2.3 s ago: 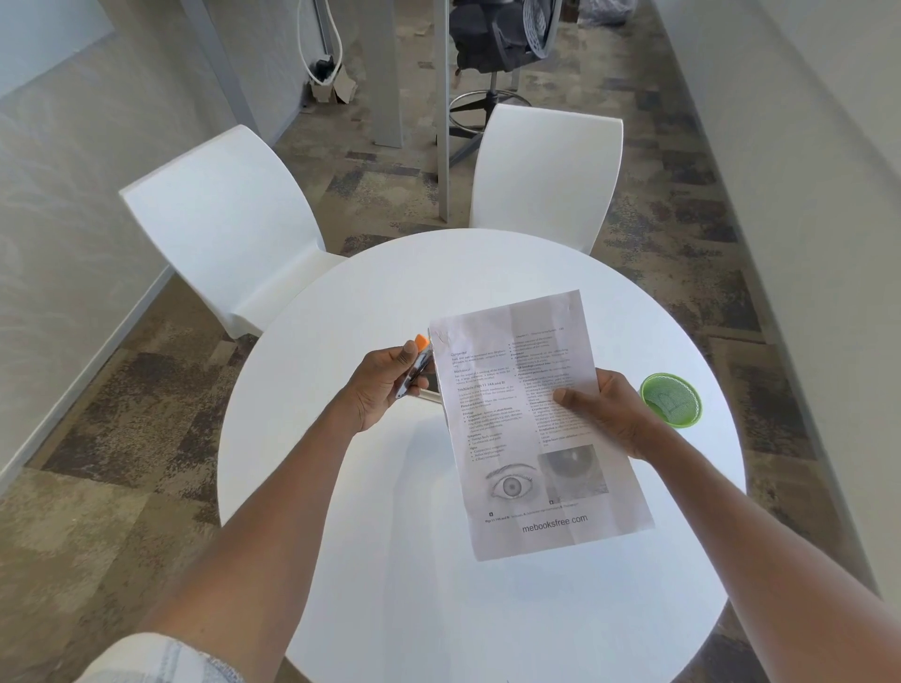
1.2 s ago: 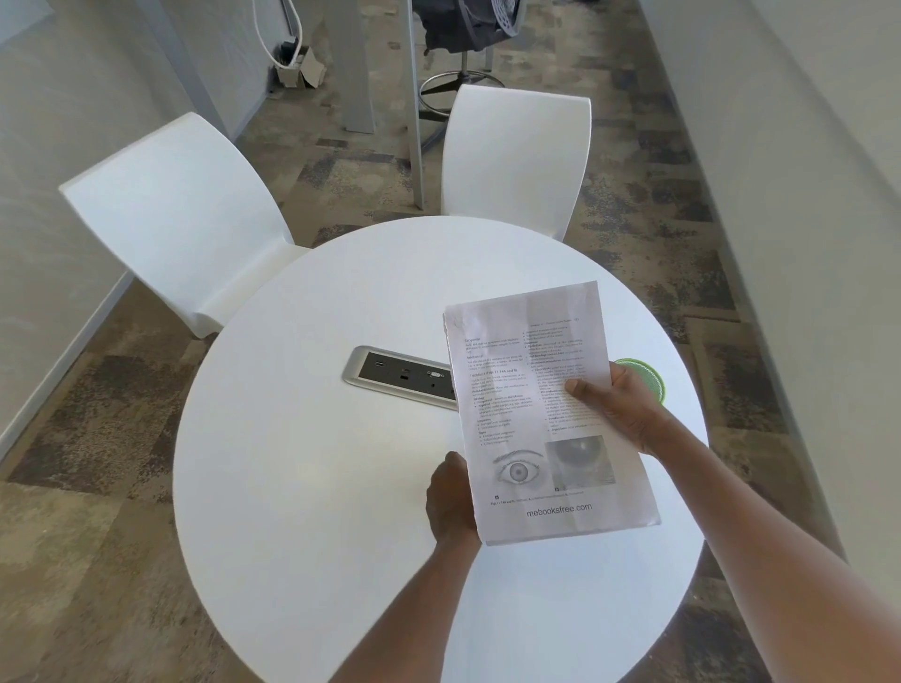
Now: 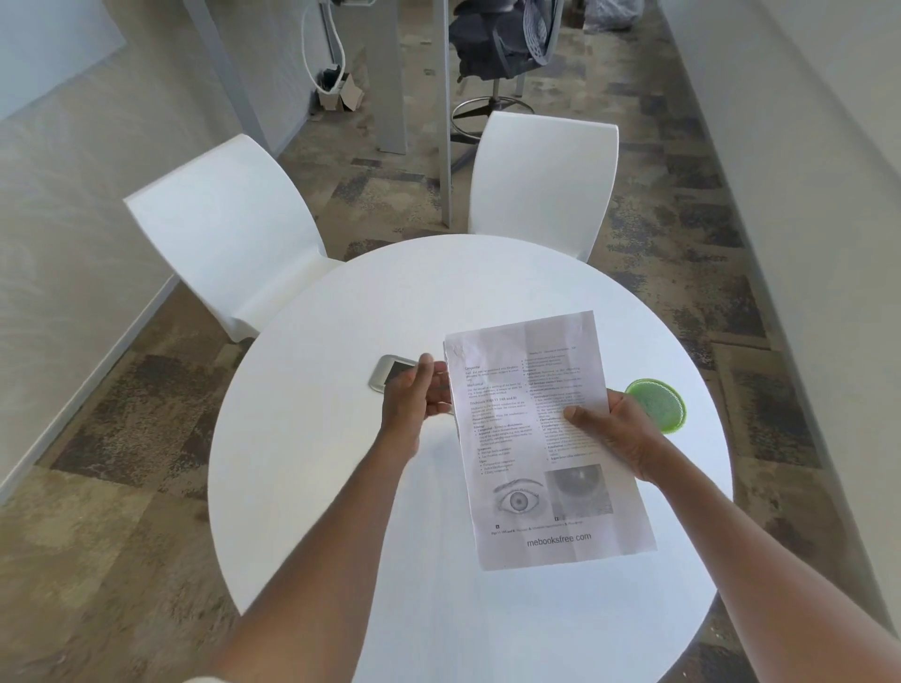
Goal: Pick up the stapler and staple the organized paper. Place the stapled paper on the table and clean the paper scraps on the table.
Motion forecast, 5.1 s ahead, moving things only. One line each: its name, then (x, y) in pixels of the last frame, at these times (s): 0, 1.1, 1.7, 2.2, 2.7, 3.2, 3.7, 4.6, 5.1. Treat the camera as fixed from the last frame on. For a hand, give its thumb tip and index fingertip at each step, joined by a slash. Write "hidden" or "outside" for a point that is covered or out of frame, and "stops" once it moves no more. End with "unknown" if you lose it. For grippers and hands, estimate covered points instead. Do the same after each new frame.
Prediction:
printed paper sheets: (543, 441) (410, 376) (393, 374) (388, 358) (389, 363) (404, 376) (445, 369) (396, 340) (386, 372)
left hand: (432, 358)/(449, 374) (371, 304)/(366, 321) (360, 269)/(361, 261) (378, 273)/(373, 280) (387, 280)/(385, 290) (391, 280)/(392, 292) (390, 301)/(385, 293) (363, 354)/(375, 342) (339, 375)/(353, 360)
right hand: (565, 414)/(559, 403) (374, 346)/(387, 308) (413, 295)/(403, 298) (398, 292)/(397, 301) (384, 286)/(396, 304) (405, 306)/(410, 317) (444, 307)/(449, 314) (392, 292)/(412, 286) (442, 385)/(449, 380)

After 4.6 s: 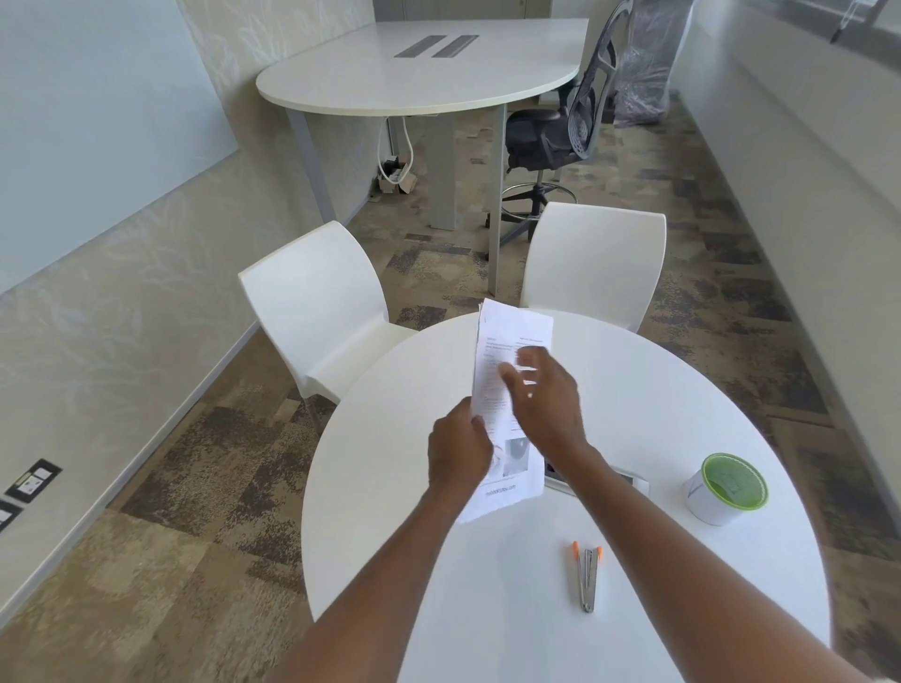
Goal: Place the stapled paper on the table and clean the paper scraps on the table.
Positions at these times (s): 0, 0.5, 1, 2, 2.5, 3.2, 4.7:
printed paper sheets: (504, 408) (486, 437) (478, 467) (468, 475) (464, 473) (472, 477) (472, 477)
larger white paper scrap: hidden hidden (695, 586) (695, 586) (695, 586) (695, 586) (722, 586)
left hand: (473, 420)/(480, 409) (442, 437)/(453, 424) (431, 463)/(429, 462) (419, 470)/(410, 450) (508, 487)/(501, 454) (655, 569)/(641, 526) (643, 571)/(630, 527)
right hand: (505, 367)/(517, 362) (533, 451)/(538, 446) (521, 476)/(523, 469) (520, 490)/(522, 478) (612, 511)/(604, 497) (721, 584)/(721, 557) (744, 589)/(727, 577)

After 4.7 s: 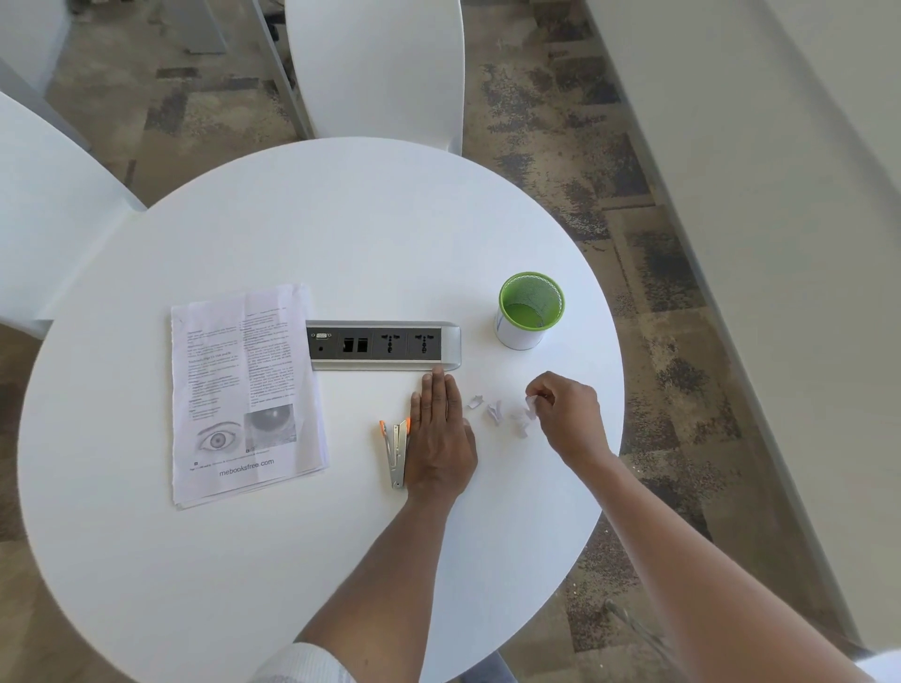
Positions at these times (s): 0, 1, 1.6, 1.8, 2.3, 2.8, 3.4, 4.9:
larger white paper scrap: (527, 413) (544, 284) hidden hidden hidden hidden hidden hidden
small white paper bits: (520, 428) (520, 428) (515, 427) (518, 409) (524, 359) (530, 311) hidden hidden
right hand: (547, 407)/(531, 403) (563, 294)/(542, 281) (531, 445)/(516, 436) (541, 453)/(528, 452) (549, 331)/(539, 330) (565, 296)/(543, 294) (505, 426)/(509, 388) (524, 320)/(516, 324)

